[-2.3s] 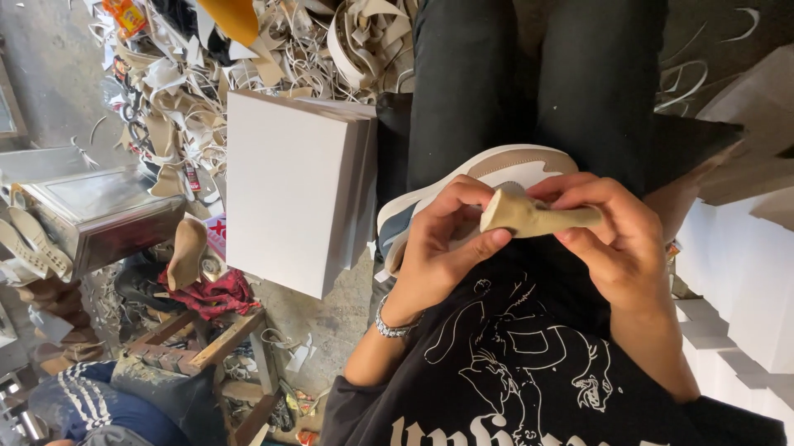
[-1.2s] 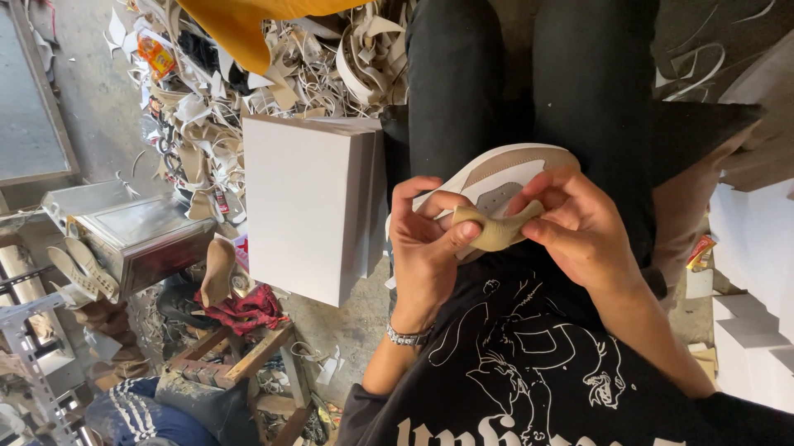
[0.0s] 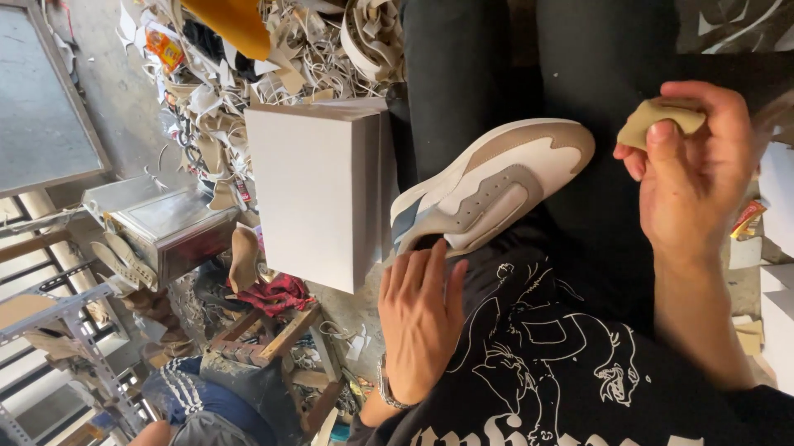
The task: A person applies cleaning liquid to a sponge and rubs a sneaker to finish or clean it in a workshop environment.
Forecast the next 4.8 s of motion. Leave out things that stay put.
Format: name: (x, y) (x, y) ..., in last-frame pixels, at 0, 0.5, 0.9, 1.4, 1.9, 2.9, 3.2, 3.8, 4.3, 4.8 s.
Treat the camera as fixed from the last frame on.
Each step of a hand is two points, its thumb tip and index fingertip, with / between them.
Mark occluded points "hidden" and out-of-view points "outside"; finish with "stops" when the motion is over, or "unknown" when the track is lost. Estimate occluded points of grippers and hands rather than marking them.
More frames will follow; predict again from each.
tan folded rubber sponge: (658, 120) (635, 138) (647, 117) (575, 161) (584, 125) (551, 146) (549, 147) (536, 149) (574, 95) (569, 90)
white, beige and blue sneaker: (486, 188) (506, 182) (523, 164) (514, 169) (512, 165) (505, 148) (501, 152) stops
left hand: (462, 263)/(444, 245) (490, 247)/(489, 223) (527, 194)/(538, 168) (509, 189)/(540, 186) (516, 202)/(521, 211) (504, 171)/(539, 159) (503, 176)/(534, 160) (498, 170)/(506, 209) (498, 166)/(515, 182) (494, 159)/(528, 170)
right hand: (655, 124)/(667, 98) (638, 140)/(633, 130) (638, 120)/(638, 110) (572, 152)/(571, 150) (561, 114)/(584, 120) (552, 122)/(565, 126) (550, 120)/(562, 124) (539, 120)/(548, 130) (543, 96)/(564, 108) (540, 82)/(568, 97)

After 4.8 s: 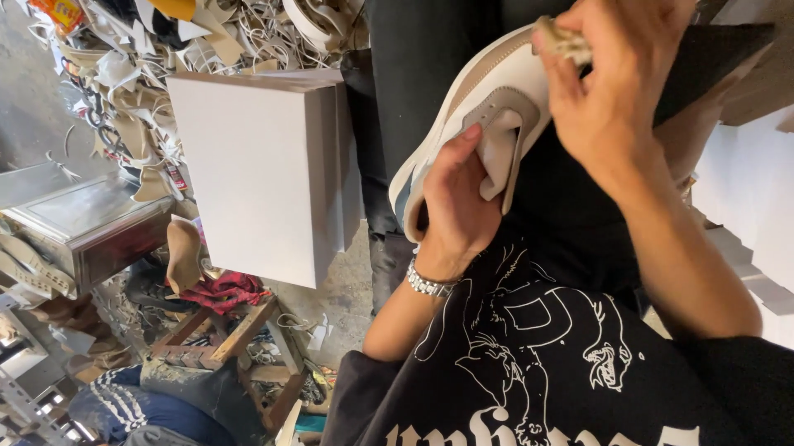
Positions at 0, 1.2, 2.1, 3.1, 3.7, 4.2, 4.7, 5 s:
tan folded rubber sponge: (562, 42) (588, 58) (533, 103) (622, 0) (518, 104) (538, 92) (536, 102) (538, 102)
white, beige and blue sneaker: (479, 121) (487, 120) (488, 104) (491, 102) (490, 98) (489, 95) (489, 89) (497, 85)
left hand: (482, 124)/(520, 135) (462, 123)/(502, 105) (460, 116)/(500, 99) (443, 99)/(486, 82) (452, 110)/(511, 136) (449, 100)/(499, 82) (442, 104)/(500, 79) (436, 106)/(506, 87)
right hand: (530, 32)/(559, 51) (546, 54)/(568, 61) (538, 67)/(553, 77) outside/(616, 11) (495, 95)/(516, 105) (523, 72)/(534, 84) (521, 73)/(532, 96) (521, 71)/(535, 91)

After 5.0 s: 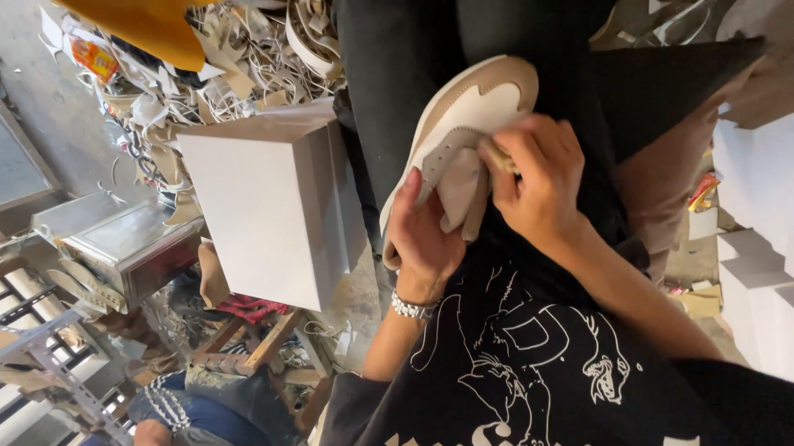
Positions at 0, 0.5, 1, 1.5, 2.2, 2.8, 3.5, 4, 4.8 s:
tan folded rubber sponge: (498, 156) (501, 167) (502, 170) (573, 181) (478, 162) (614, 117) (559, 52) (593, 129) (479, 197)
white, beige and blue sneaker: (455, 145) (458, 149) (457, 158) (464, 164) (450, 172) (471, 163) (469, 176) (484, 205) (469, 221)
left hand: (399, 168)/(466, 144) (410, 173)/(475, 150) (410, 174)/(471, 144) (401, 184)/(448, 160) (430, 193)/(467, 230) (438, 176)/(469, 159) (463, 214)/(477, 184) (558, 246)/(541, 173) (534, 240)/(549, 212)
right hand: (479, 129)/(494, 146) (480, 135)/(492, 159) (484, 150)/(497, 165) (551, 179)/(560, 176) (471, 143)/(478, 161) (593, 111)/(595, 110) (539, 40)/(538, 42) (572, 121)/(592, 124) (483, 165)/(498, 176)

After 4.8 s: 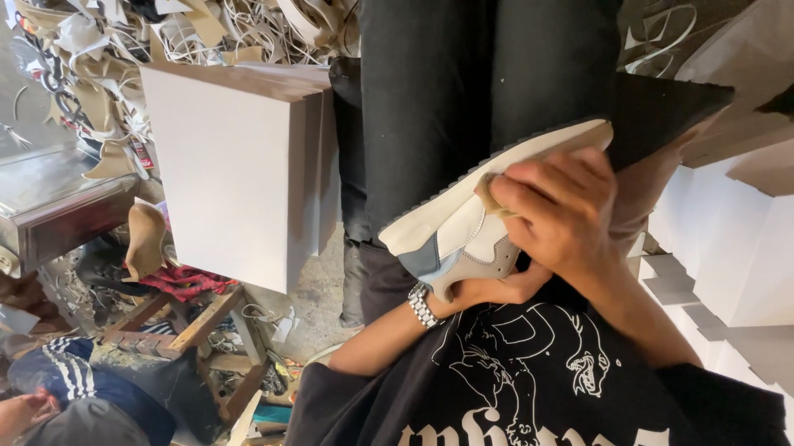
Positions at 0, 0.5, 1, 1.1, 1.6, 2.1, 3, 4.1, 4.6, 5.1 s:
tan folded rubber sponge: (493, 195) (685, 216) (618, 215) (612, 204) (570, 187) (574, 201) (697, 132) (505, 211) (546, 221) (537, 246)
white, beige and blue sneaker: (471, 217) (480, 258) (490, 179) (486, 180) (473, 181) (466, 189) (460, 236) (439, 232) (448, 239) (514, 209)
left hand: (535, 243)/(550, 218) (493, 305)/(526, 301) (516, 235)/(527, 211) (507, 232)/(521, 210) (496, 222)/(508, 205) (480, 226)/(499, 211) (477, 269)/(480, 258) (486, 263)/(467, 279) (443, 280)/(455, 266) (488, 246)/(457, 231)
right hand: (502, 163)/(514, 176) (670, 223)/(660, 202) (602, 217)/(607, 207) (589, 205)/(593, 197) (559, 190)/(566, 182) (557, 197)/(569, 192) (676, 132)/(677, 115) (492, 211)/(498, 208) (532, 220)/(544, 210) (525, 238)/(531, 227)

